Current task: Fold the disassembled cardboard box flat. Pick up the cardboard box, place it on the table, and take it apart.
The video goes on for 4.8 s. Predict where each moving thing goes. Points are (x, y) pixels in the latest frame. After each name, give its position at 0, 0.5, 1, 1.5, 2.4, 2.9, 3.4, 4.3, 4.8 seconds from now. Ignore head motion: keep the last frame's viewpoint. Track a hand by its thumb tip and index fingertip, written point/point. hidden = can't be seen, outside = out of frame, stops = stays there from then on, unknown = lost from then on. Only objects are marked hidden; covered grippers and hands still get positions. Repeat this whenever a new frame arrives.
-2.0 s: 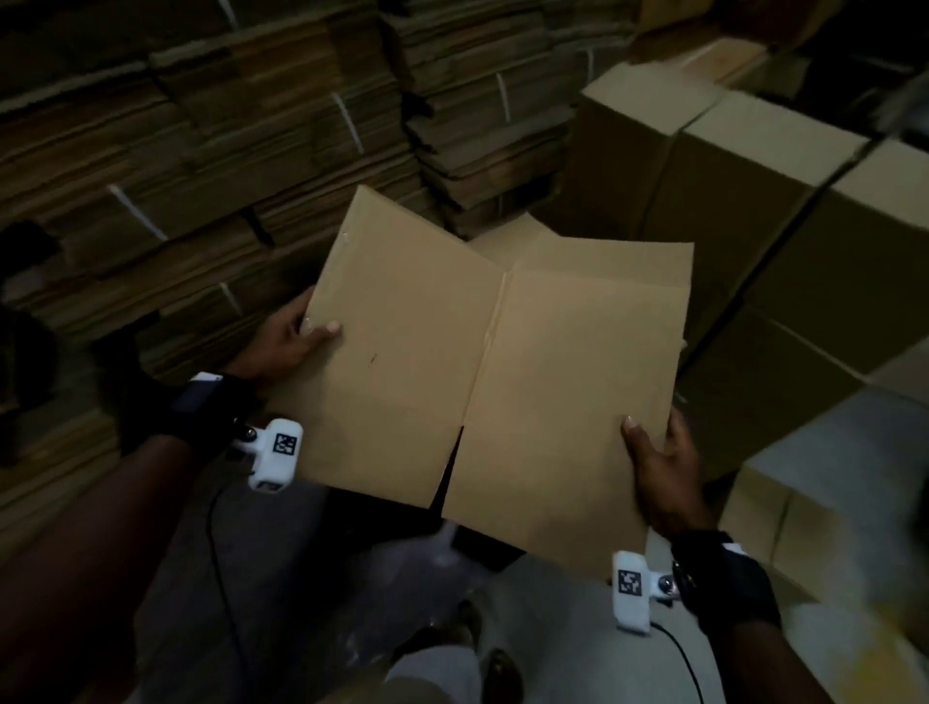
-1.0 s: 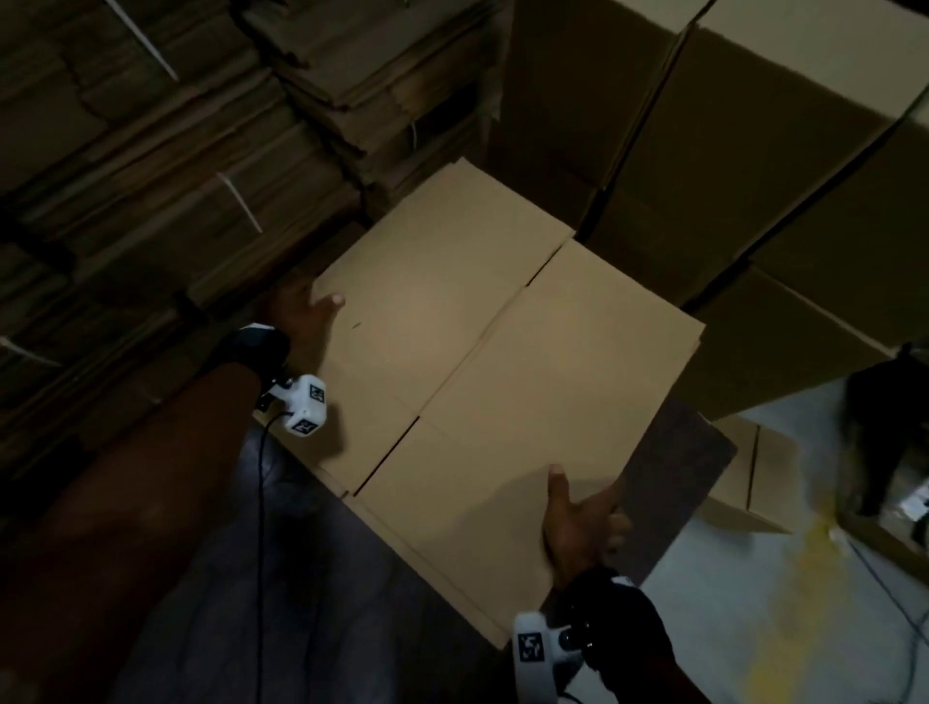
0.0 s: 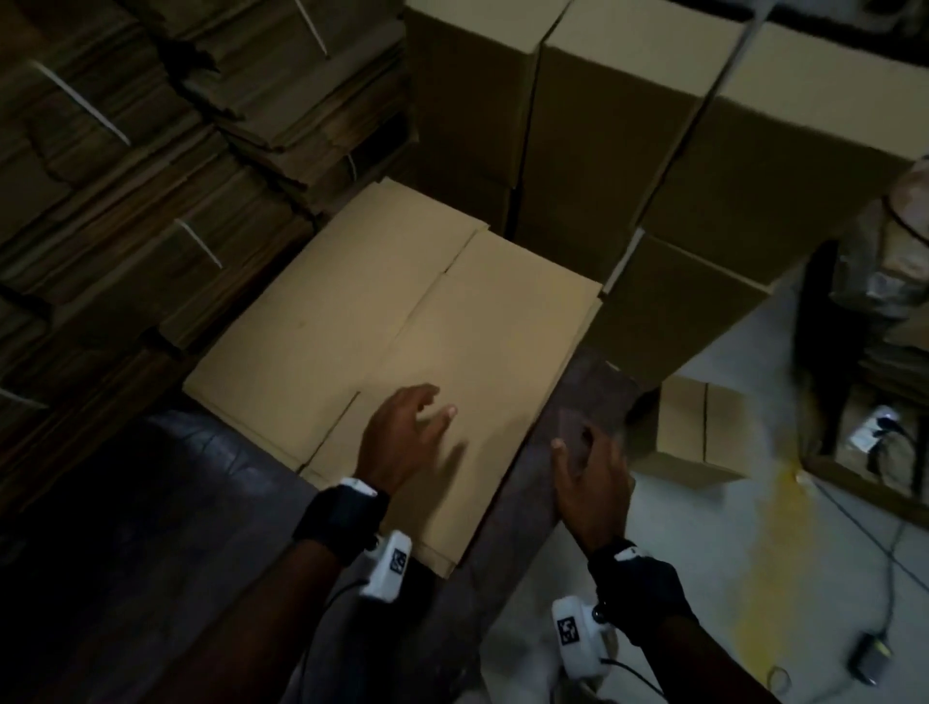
small cardboard box: (694, 431) (694, 431) (694, 431) (694, 431) (747, 415) (870, 403) (910, 593) outside outside
left hand: (452, 409)/(439, 396) (755, 496)/(733, 485) (831, 455)/(813, 448) (784, 420)/(763, 413) (731, 422)/(697, 397) (862, 433)/(796, 393) outside outside outside
right hand: (558, 440)/(578, 426) (823, 503)/(822, 497) (911, 473)/(906, 473) (854, 426)/(860, 426) (786, 429)/(798, 428) outside outside/(908, 476) outside outside

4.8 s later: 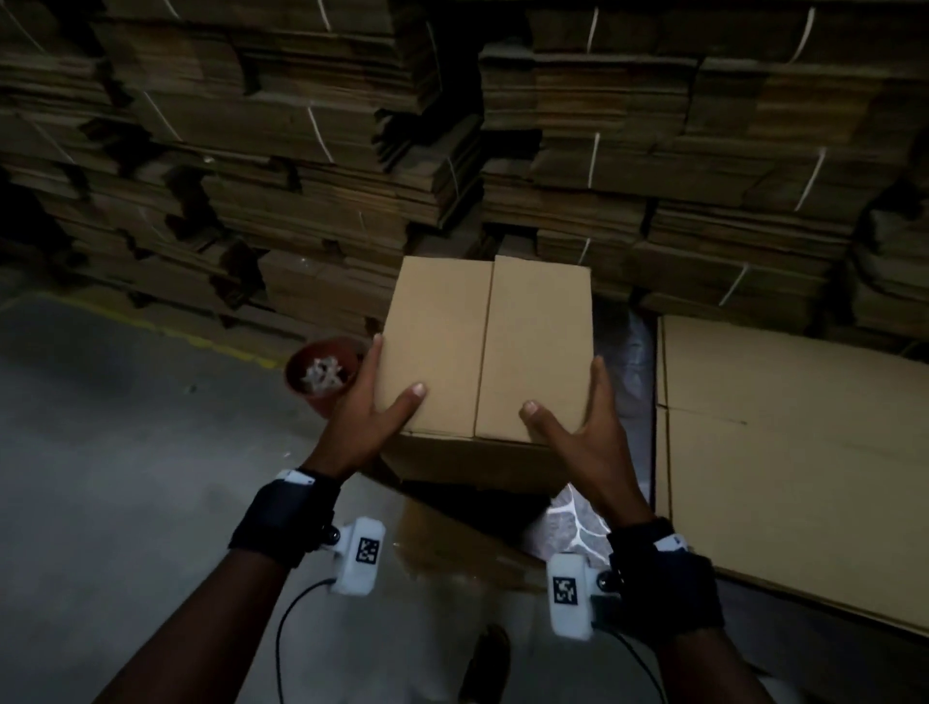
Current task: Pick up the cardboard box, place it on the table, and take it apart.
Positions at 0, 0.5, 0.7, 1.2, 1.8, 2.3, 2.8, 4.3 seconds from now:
small cardboard box: (485, 366) (500, 286) (500, 282) (504, 284) (504, 278) (506, 283) (495, 283) (501, 295)
left hand: (420, 384)/(376, 333) (465, 291)/(431, 249) (462, 307)/(438, 246) (465, 308)/(437, 247) (407, 244)/(420, 283) (426, 272)/(408, 284) (425, 242)/(407, 254) (492, 238)/(508, 235)
right hand: (532, 409)/(598, 357) (521, 329)/(586, 279) (516, 325)/(598, 280) (533, 299)/(597, 288) (672, 339)/(738, 347) (588, 276)/(608, 255) (577, 309)/(584, 286) (509, 304)/(507, 294)

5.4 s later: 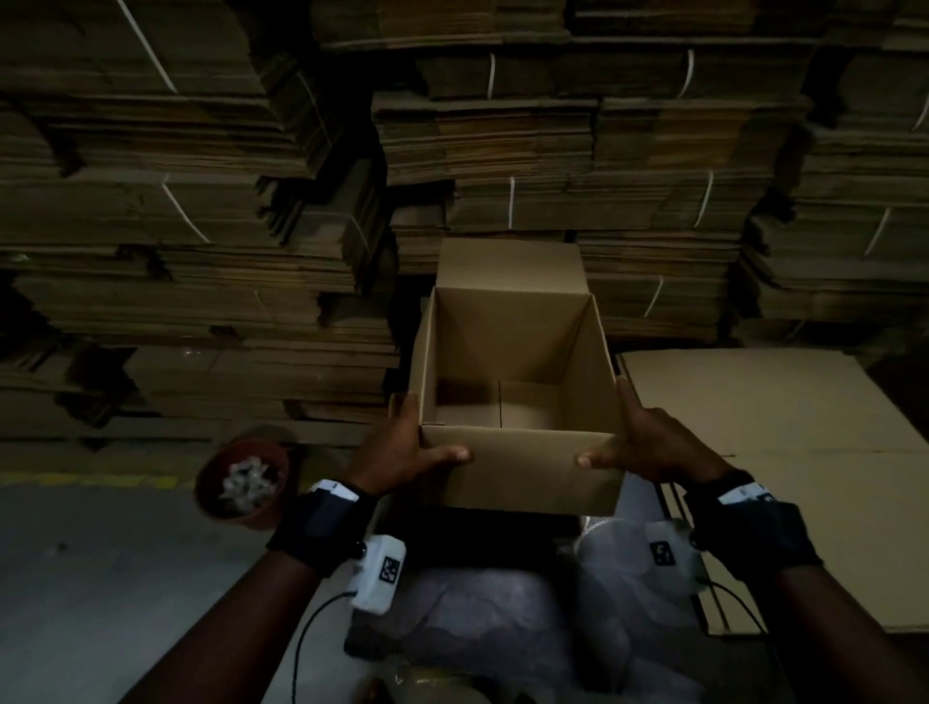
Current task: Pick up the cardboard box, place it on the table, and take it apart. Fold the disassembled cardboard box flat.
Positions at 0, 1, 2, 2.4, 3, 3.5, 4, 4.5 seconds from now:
small cardboard box: (511, 399) (534, 361) (517, 392) (506, 397) (532, 358) (516, 413) (511, 431) (511, 429)
strip of clear tape: hidden hidden (490, 425) (491, 419) (540, 328) (524, 355) (525, 368) (523, 370)
left hand: (470, 450)/(425, 396) (479, 408)/(451, 437) (455, 387)/(436, 375) (412, 378)/(420, 376) (416, 292)/(416, 265) (436, 355)/(434, 320) (521, 422)/(505, 411) (515, 438)/(515, 424)
right hand: (577, 463)/(611, 377) (500, 382)/(491, 398) (589, 406)/(607, 372) (606, 434)/(575, 425) (648, 350)/(654, 317) (609, 372)/(619, 337) (566, 384)/(585, 354) (567, 383)/(589, 353)

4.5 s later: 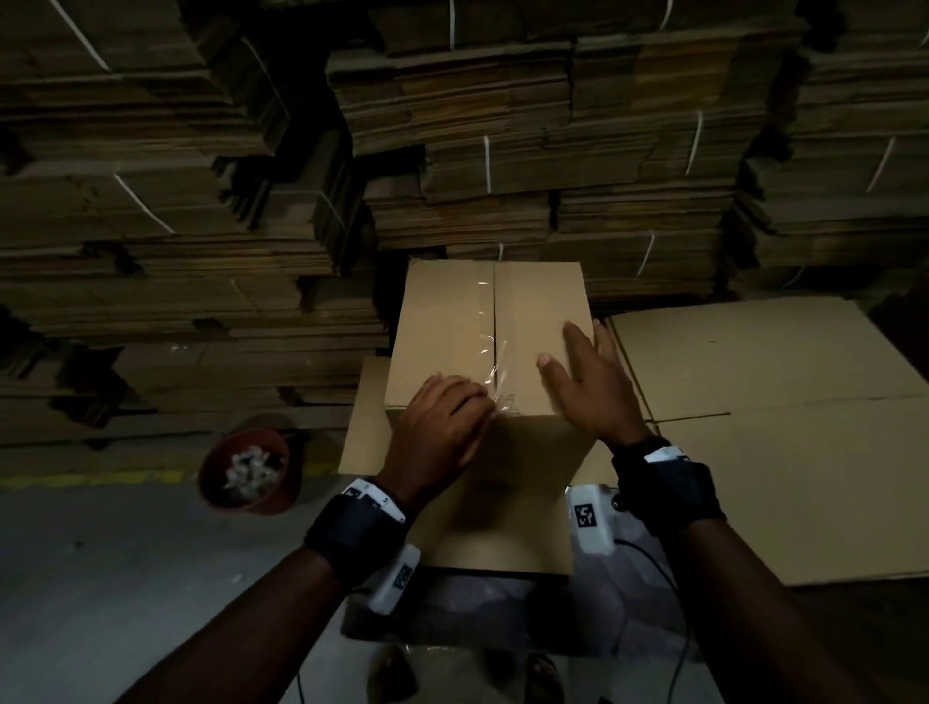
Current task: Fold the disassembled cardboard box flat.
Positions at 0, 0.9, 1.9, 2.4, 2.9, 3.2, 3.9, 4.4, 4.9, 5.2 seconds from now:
small cardboard box: (491, 406) (492, 400) (488, 410) (483, 418) (490, 410) (492, 393) (521, 416) stops
strip of clear tape: (495, 345) (492, 309) (506, 277) (452, 197) (431, 275) (388, 375) (146, 597) (102, 518) (154, 425) hidden
left hand: (490, 417)/(491, 402) (497, 333)/(498, 291) (505, 279)/(491, 267) (459, 209)/(459, 199) (437, 275)/(453, 254) (395, 364)/(407, 348) (132, 607)/(169, 588) (108, 517)/(122, 507) (160, 418)/(162, 427) (156, 409)/(156, 413)
right hand: (544, 355)/(567, 321) (544, 357)/(567, 322) (542, 357)/(575, 317) (545, 358)/(592, 317) (542, 355)/(583, 316) (540, 370)/(575, 326) (219, 532)/(243, 481) (154, 472)/(174, 440) (183, 401)/(192, 388) (188, 391)/(196, 377)

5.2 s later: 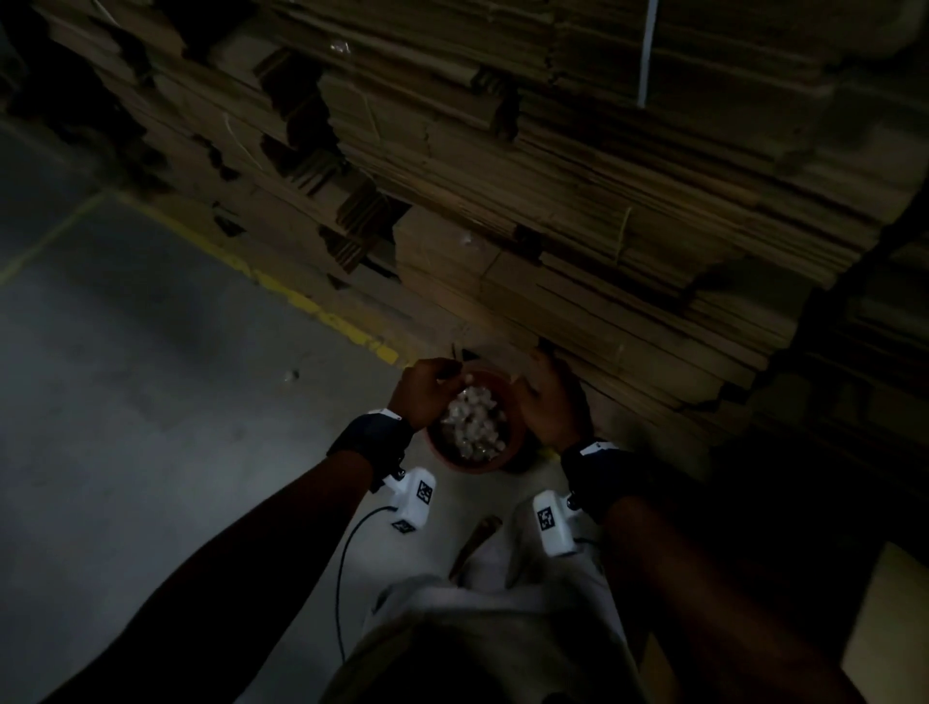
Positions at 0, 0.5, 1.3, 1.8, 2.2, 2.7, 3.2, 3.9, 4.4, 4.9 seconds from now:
small cardboard box: (888, 639) (888, 639) (888, 639) (881, 554) (908, 578) (904, 561) (872, 560) (910, 582) outside (924, 587)
left hand: (468, 377)/(457, 368) (488, 535)/(486, 520) unknown
right hand: (521, 379)/(530, 353) (606, 540)/(624, 474) unknown

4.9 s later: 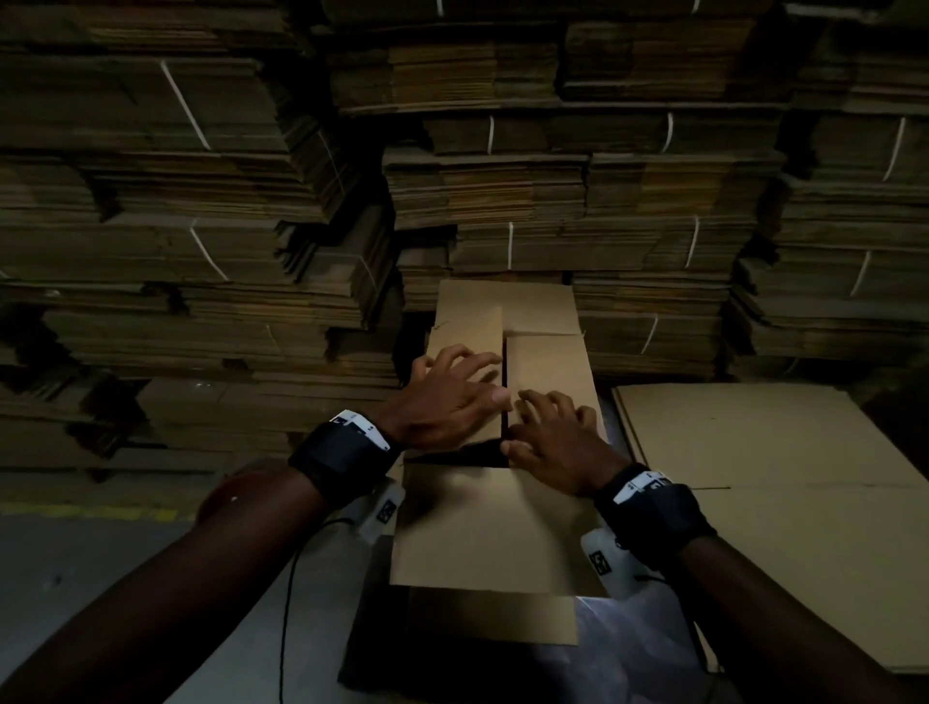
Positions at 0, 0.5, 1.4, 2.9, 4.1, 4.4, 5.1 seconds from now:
small cardboard box: (501, 450) (506, 437) (530, 432) (525, 471) (474, 516) (471, 512) (559, 516)
left hand: (501, 388)/(511, 405) (402, 349)/(356, 380) (497, 468)/(441, 423) (447, 442)/(414, 418) (344, 524)/(347, 490) (343, 528)/(350, 510) (420, 473)/(417, 444)
right hand: (504, 445)/(500, 438) (611, 372)/(617, 378) (549, 446)/(563, 428) (618, 423)/(603, 422) (569, 541)/(620, 570) unknown

